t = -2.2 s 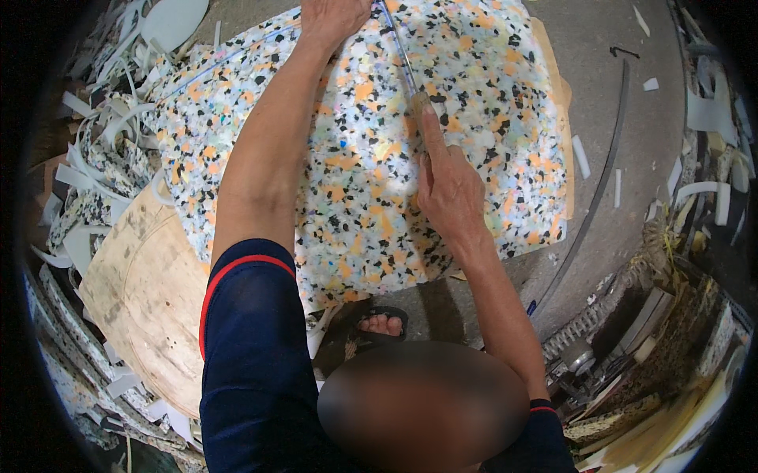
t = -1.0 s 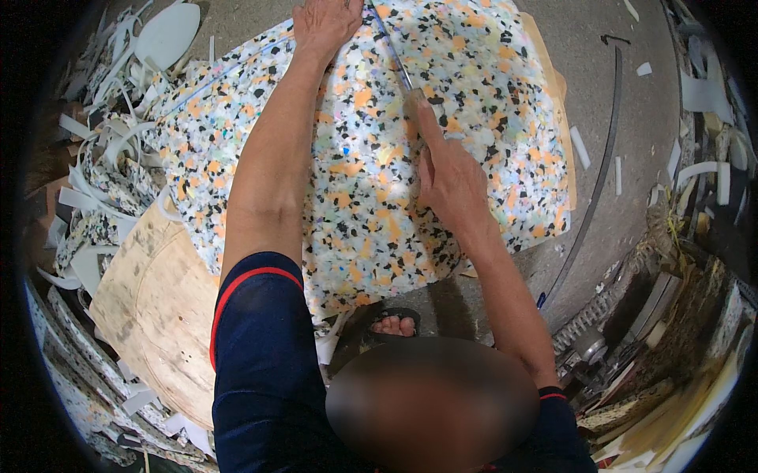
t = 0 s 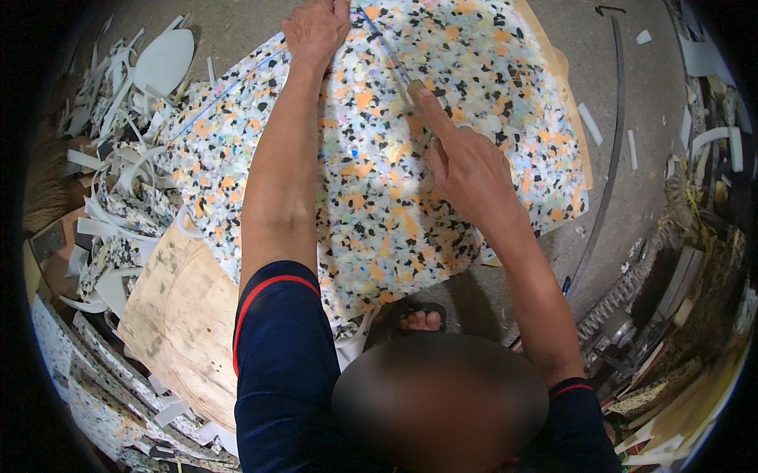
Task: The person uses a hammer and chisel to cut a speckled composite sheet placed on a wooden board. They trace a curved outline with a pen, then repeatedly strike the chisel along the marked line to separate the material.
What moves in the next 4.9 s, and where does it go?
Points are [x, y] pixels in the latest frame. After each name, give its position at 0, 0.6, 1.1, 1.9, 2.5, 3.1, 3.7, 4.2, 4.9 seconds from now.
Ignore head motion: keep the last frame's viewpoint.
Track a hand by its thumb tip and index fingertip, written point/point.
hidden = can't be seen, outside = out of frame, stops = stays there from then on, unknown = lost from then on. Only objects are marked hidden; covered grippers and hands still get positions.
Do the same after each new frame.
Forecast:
long knife with wooden handle: [407, 80] [406, 75] [419, 96] [427, 120] [451, 161] [456, 181] [473, 223] [474, 224] [480, 253]
left hand: [338, 0]/[325, 6] outside/[325, 6] outside/[321, 1] outside/[315, 4] [403, 142]/[376, 106] unknown
right hand: [432, 142]/[428, 90] [432, 135]/[427, 87] [443, 155]/[438, 107] [453, 181]/[450, 133] [469, 223]/[469, 180] [472, 242]/[474, 200] [485, 273]/[490, 240] [484, 276]/[488, 242] [493, 309]/[498, 281]

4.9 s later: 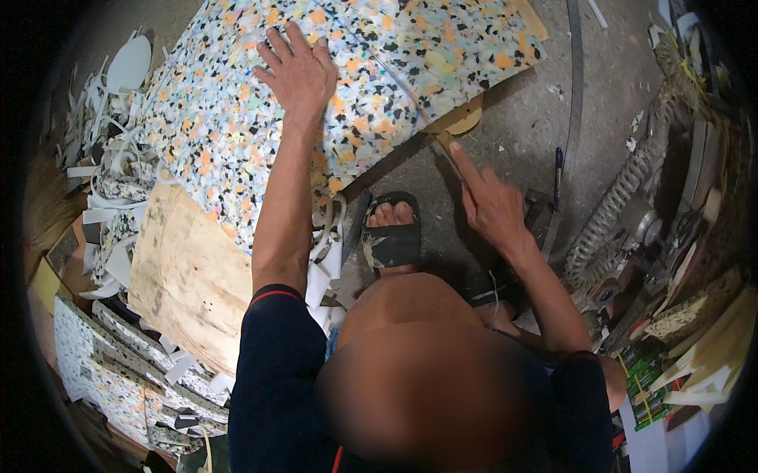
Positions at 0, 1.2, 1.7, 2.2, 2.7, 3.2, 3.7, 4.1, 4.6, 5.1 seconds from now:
long knife with wooden handle: [431, 124] [454, 167] [448, 162] [530, 29] [605, 62] [443, 2] [389, 21] [425, 120] [546, 11] [515, 13]
large speckled foam sheet: [255, 112] [255, 112] [239, 88] [261, 102] [266, 101] [266, 101] [271, 101] [270, 90] [316, 40] [310, 43]
smaller speckled foam panel: [438, 33] [438, 33] [438, 33] [438, 33] outside [116, 349] [140, 330] stops
left hand: [320, 44]/[289, 26] [323, 43]/[287, 25] [295, 169]/[275, 116] [398, 148]/[372, 120] outside [147, 378]/[139, 385] [192, 144]/[198, 161] [146, 96]/[136, 107] [378, 34]/[342, 5] [351, 149]/[367, 104]
right hand: [468, 190]/[457, 148] [479, 217]/[474, 184] [478, 212]/[472, 179] [489, 71]/[502, 73] [555, 65]/[556, 66] [422, 63]/[435, 53] [383, 89]/[399, 79] [392, 196]/[400, 189] [513, 61]/[524, 55] [482, 68]/[496, 67]

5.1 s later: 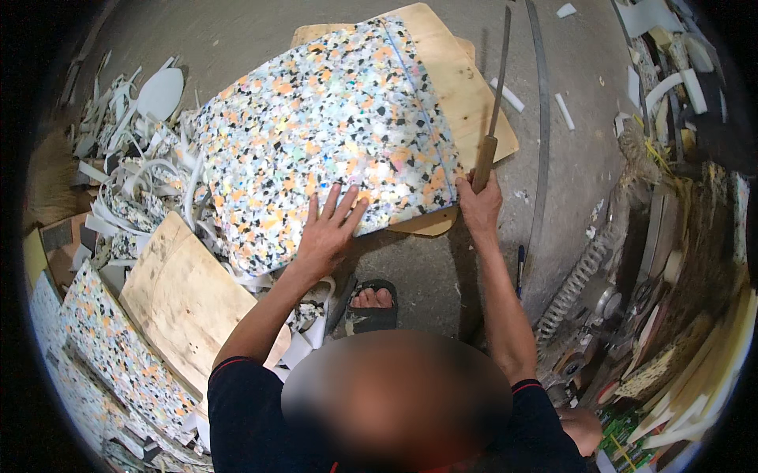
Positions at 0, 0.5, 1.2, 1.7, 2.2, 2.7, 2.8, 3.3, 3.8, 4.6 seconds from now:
long knife with wooden handle: [493, 128] [492, 126] [416, 85] [412, 83] [412, 83] [409, 78] [404, 69] [409, 75] stops
large speckled foam sheet: [326, 142] [334, 135] [311, 114] stops
narrow speckled foam strip: [429, 97] [433, 95] [419, 70] stops
left hand: [344, 237]/[363, 202] [364, 200]/[358, 170] [371, 40]/[365, 22] stops
right hand: [460, 178]/[472, 176] [478, 173]/[489, 158] [437, 142]/[434, 102] [438, 141]/[433, 100] [438, 140]/[431, 98] [432, 131]/[427, 91] [425, 119]/[420, 80] [429, 126]/[423, 84] [432, 128]/[423, 86] [434, 133]/[426, 96]

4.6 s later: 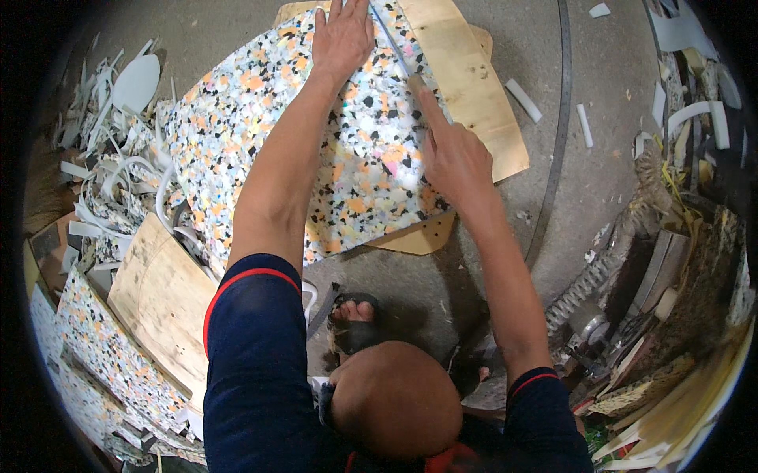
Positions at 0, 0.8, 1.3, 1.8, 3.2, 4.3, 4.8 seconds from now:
long knife with wooden handle: [410, 73] [425, 106] [434, 129] [432, 133] [457, 209] [460, 247] [458, 253]
right hand: [433, 142]/[427, 97] [442, 170]/[443, 124] [452, 196]/[453, 153] [447, 204]/[448, 162] [466, 270]/[471, 231] [467, 298]/[475, 267] [467, 298]/[471, 272]

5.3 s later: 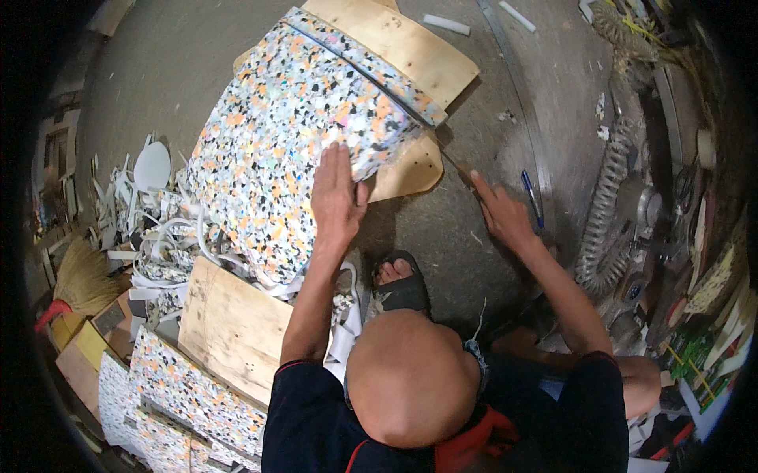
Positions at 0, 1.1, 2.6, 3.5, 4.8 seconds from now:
long knife with wooden handle: [454, 162] [472, 151] [432, 127] [434, 129] [502, 118]
large speckled foam sheet: [296, 142] [306, 197] [307, 185] [307, 186] [283, 183]
left hand: [360, 183]/[343, 147] [373, 102]/[377, 88] [372, 109]/[379, 91] [372, 112]/[378, 93] [180, 129]/[170, 143]
right hand: [484, 204]/[475, 172] [511, 198]/[499, 161] [489, 172]/[467, 138] [485, 174]/[465, 140] [512, 181]/[522, 143]

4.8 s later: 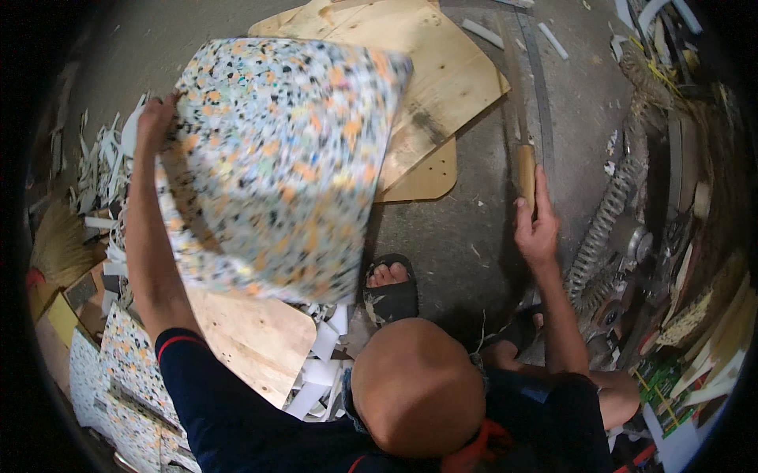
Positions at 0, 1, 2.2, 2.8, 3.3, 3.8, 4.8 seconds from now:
long knife with wooden handle: [523, 140] [472, 114] [439, 83] [492, 140] [553, 161] [558, 162] [563, 151]
large speckled foam sheet: [278, 166] [301, 155] [298, 147] [299, 150] [293, 142] stops
short white foam scrap: [482, 33] [482, 33] [482, 33] [482, 33] [482, 33] [482, 33] [399, 8]
left hand: [179, 92]/[165, 107] [382, 50]/[387, 39] [377, 55]/[386, 41] [387, 50]/[382, 35] [454, 32]/[454, 27] [456, 10]/outside outside
right hand: [522, 202]/[538, 168] [507, 164]/[501, 126] [479, 135]/[468, 97] [520, 189]/[521, 151] [545, 213]/[563, 189] [541, 207]/[560, 190] [540, 200]/[566, 189]

